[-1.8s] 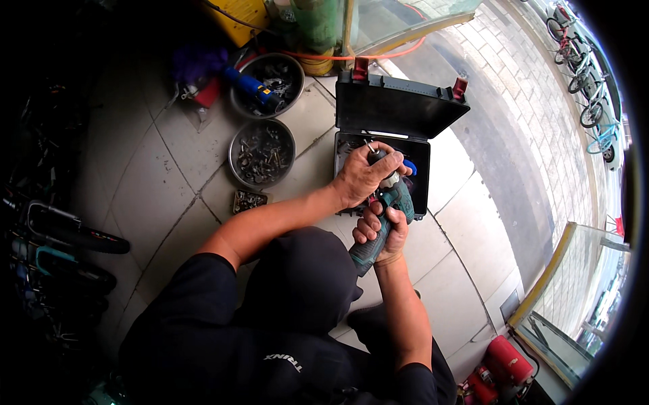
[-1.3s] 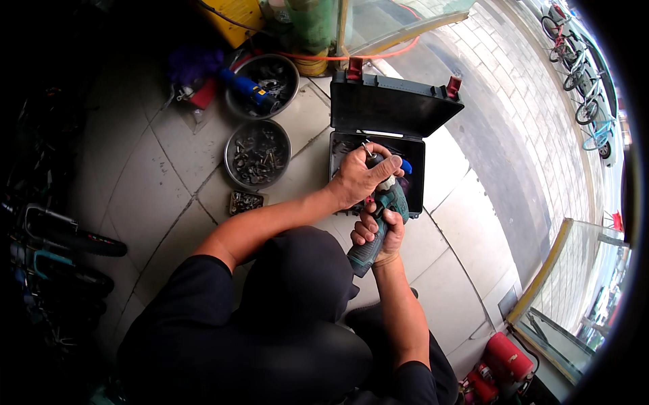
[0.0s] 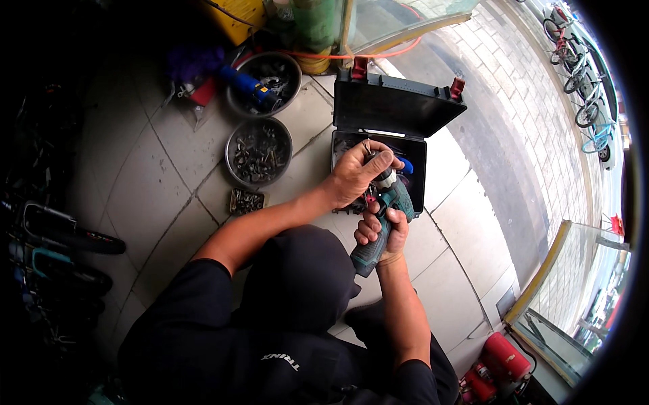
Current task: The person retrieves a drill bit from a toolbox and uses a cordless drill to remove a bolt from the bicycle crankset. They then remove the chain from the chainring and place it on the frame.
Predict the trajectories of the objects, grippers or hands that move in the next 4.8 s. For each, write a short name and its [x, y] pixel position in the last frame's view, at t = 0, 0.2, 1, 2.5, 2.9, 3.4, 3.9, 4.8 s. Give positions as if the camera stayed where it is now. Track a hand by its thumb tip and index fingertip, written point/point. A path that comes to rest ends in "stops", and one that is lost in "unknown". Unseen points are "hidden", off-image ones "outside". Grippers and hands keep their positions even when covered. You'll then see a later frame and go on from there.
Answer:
teal cordless drill: [392, 200] [391, 201] [403, 185] hidden hidden hidden [605, 277] [607, 145]
left hand: [383, 152]/[391, 154] [389, 156]/[392, 159] [395, 118]/[398, 115] unknown
right hand: [393, 210]/[377, 208] [392, 212]/[376, 210] [377, 194]/[375, 184] unknown

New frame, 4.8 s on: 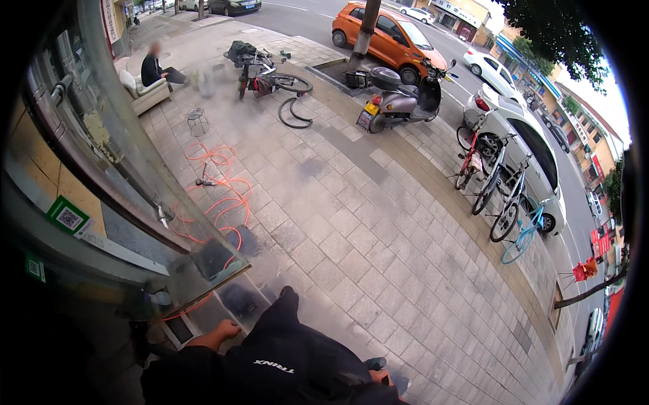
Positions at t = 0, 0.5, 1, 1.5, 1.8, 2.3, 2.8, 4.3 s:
teal cordless drill: [376, 364] [383, 282] [383, 216] [380, 172] [373, 138] [350, 87] [343, 71] [299, 41]
left hand: [241, 330]/[237, 332] [274, 246]/[272, 248] [270, 233]/[269, 238] [285, 143]/[282, 144] [304, 97]/[301, 97] [305, 122]/[304, 125] [315, 70]/[314, 73] [303, 40]/[304, 41]
right hand: [364, 373]/[366, 375] [363, 287]/[367, 291] [369, 224]/[372, 227] [373, 174]/[377, 177] [367, 139]/[369, 143] [349, 89]/[351, 91] [344, 72]/[345, 74] [303, 39]/[303, 40]

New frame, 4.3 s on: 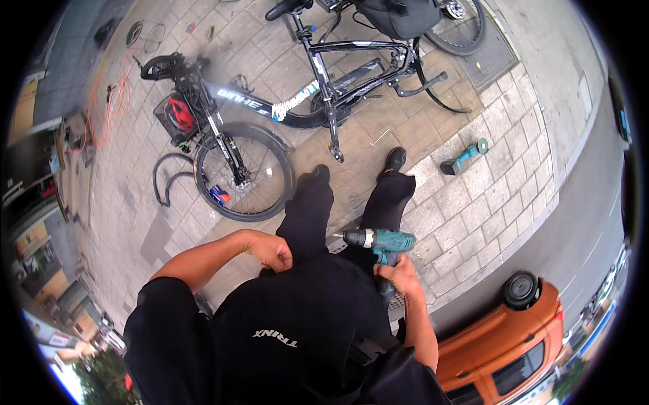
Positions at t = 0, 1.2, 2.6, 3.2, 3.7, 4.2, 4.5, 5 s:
teal cordless drill: [387, 242] [400, 113] [396, 106] [396, 105] [394, 104] [406, 111] [409, 113] [404, 109]
left hand: [280, 276]/[284, 278] [317, 99]/[306, 88] stops
right hand: [377, 268]/[382, 263] [394, 121]/[400, 120] [395, 116]/[397, 110] [394, 114]/[395, 108] [393, 113]/[393, 107] [406, 127]/[405, 108] [411, 131]/[407, 108] [404, 122]/[403, 111]

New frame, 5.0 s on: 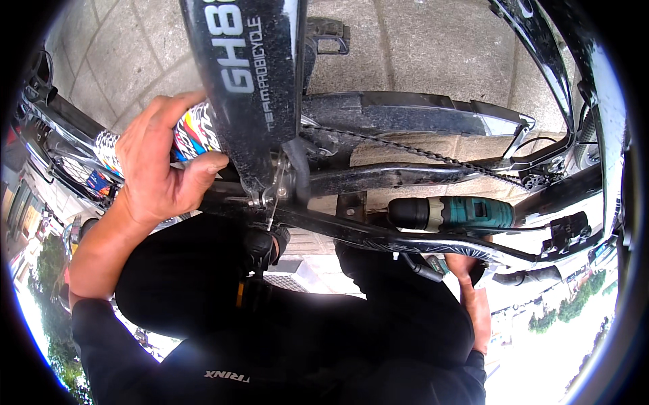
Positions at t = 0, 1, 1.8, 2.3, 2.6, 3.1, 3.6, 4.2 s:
right hand: [437, 239]/[455, 216] [443, 235]/[448, 216] [437, 241]/[465, 214] [439, 245]/[462, 215] [453, 239]/[466, 213] [443, 242]/[466, 210] [454, 230]/[451, 212] [429, 230]/[439, 217]

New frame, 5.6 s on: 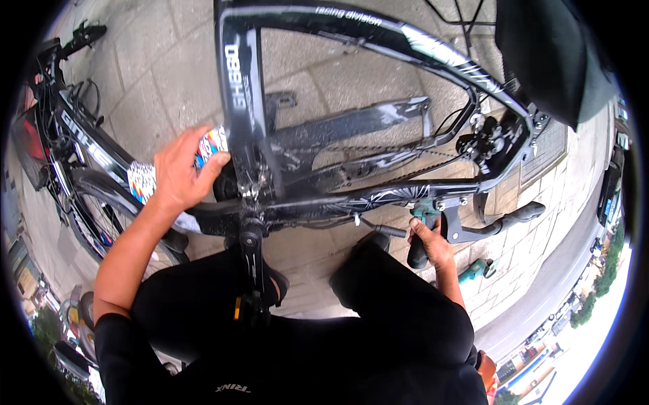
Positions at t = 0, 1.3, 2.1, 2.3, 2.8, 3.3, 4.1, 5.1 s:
teal cordless drill: [425, 218] [437, 213] stops
small metal bolt: hidden hidden hidden hidden [342, 197] [339, 213] stops
left hand: [223, 156]/[209, 127] [214, 135]/[206, 115] [225, 150]/[212, 123] [224, 156]/[213, 129] [227, 164]/[214, 130] [225, 169]/[213, 133] stops
right hand: [413, 221]/[417, 218] [414, 219]/[420, 216] [403, 233]/[404, 229] [373, 233]/[369, 228] [349, 207]/[342, 194] [343, 216]/[340, 211] [344, 222]/[340, 213] [340, 213]/[333, 218]

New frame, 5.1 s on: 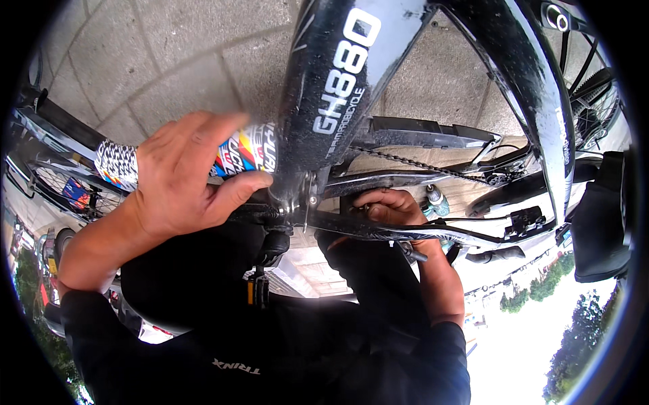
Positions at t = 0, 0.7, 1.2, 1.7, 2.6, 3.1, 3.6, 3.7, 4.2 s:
left hand: [254, 176]/[241, 117] [253, 176]/[242, 118] [253, 177]/[242, 118] [254, 179]/[241, 117] [254, 178]/[240, 117] [253, 176]/[242, 117] [249, 166]/[241, 115] [247, 163]/[238, 114] [236, 136]/[220, 92]
right hand: [368, 210]/[356, 207] [367, 210]/[359, 206] [371, 211]/[369, 209] [371, 213]/[369, 210] [370, 212]/[368, 207] [370, 214]/[367, 205] [362, 210]/[360, 195] [357, 208]/[353, 190] [355, 192]/[346, 178]

